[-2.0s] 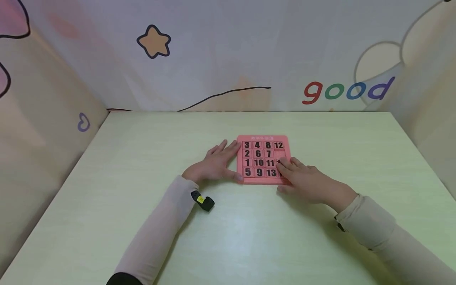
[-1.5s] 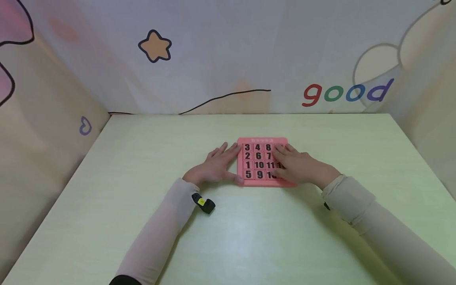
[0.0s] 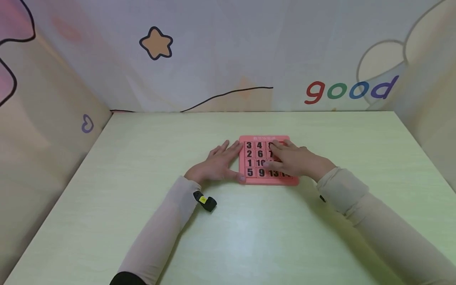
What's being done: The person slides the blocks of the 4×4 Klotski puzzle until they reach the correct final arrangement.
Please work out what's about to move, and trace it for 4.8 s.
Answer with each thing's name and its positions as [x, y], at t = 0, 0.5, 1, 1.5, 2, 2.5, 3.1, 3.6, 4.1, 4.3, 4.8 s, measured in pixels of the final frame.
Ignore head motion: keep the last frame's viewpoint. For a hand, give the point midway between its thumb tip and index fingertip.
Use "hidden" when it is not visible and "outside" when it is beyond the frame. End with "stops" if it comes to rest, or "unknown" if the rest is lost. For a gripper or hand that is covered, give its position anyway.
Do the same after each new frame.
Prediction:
pink number 2 tile: [249, 154] [249, 154] [249, 154] [249, 154] [249, 154] [249, 154] [249, 154] [249, 146] stops
pink number 3 tile: [249, 145] [249, 145] [249, 145] [249, 145] [249, 145] [250, 145] [259, 145] stops
pink number 4 tile: [259, 145] [259, 145] [259, 145] [259, 145] [271, 145] stops
pink number 8 tile: [271, 145] [272, 145] [282, 145] stops
right hand: [267, 155] [268, 153] [274, 154] [256, 152] [266, 154] [249, 151] [257, 157] [251, 153] [253, 168] [254, 170] [253, 161]

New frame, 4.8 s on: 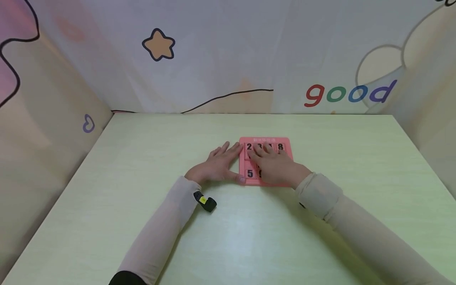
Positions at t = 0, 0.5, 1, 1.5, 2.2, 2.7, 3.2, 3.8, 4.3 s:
pink number 5 tile: [250, 173] [249, 173] [250, 164] stops
pink number 9 tile: [261, 173] [261, 173] [261, 173] [261, 174] [250, 173] stops
pink number 13 tile: hidden hidden hidden hidden hidden [272, 173] [261, 173] stops
pink number 14 tile: [285, 175] [285, 175] [285, 175] [285, 175] [285, 175] hidden hidden [281, 173] [274, 173]
right hand: [254, 162] [259, 180] [255, 170] [264, 178] [256, 180] [274, 184] [266, 181] [284, 181] [279, 176]

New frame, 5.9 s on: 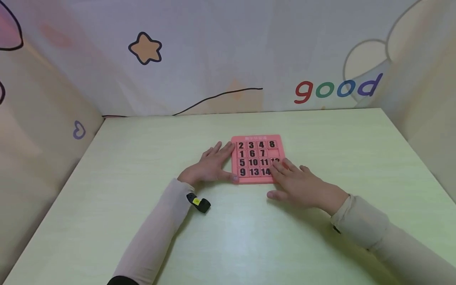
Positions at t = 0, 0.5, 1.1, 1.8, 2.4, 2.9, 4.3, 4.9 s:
pink number 2 tile: [241, 146] [241, 146] [241, 146] [241, 146] [241, 146] [241, 146] [250, 146] [251, 145]
pink number 3 tile: [251, 145] [251, 145] [251, 145] [251, 145] [251, 145] [261, 144] stops
pink number 4 tile: [261, 145] [261, 145] [261, 145] [269, 144] stops
right hand: [268, 177] [263, 157] [261, 164] [260, 158] [245, 156] [254, 156] [250, 157] [241, 161]

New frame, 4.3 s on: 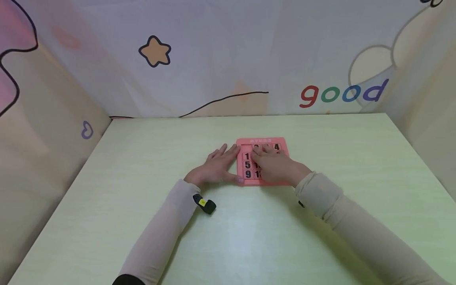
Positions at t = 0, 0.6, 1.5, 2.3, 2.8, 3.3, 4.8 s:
pink number 1 tile: [247, 157] [247, 156] [246, 147] stops
pink number 5 tile: [247, 165] [247, 165] [248, 164] [247, 156] stops
pink number 9 tile: [248, 174] [248, 174] [248, 174] [248, 174] [249, 173] [248, 165] [247, 164]
right hand: [256, 160] [246, 163] [251, 173] [249, 166] [257, 181] [255, 176] [261, 182]

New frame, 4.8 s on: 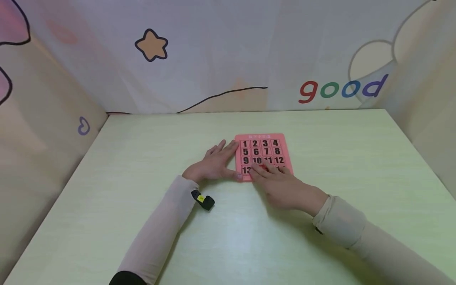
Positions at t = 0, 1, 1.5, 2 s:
pink number 15 tile: [281, 169] [281, 169] [281, 169] [269, 170]
right hand: [259, 178] [264, 178] [280, 178] [265, 180]

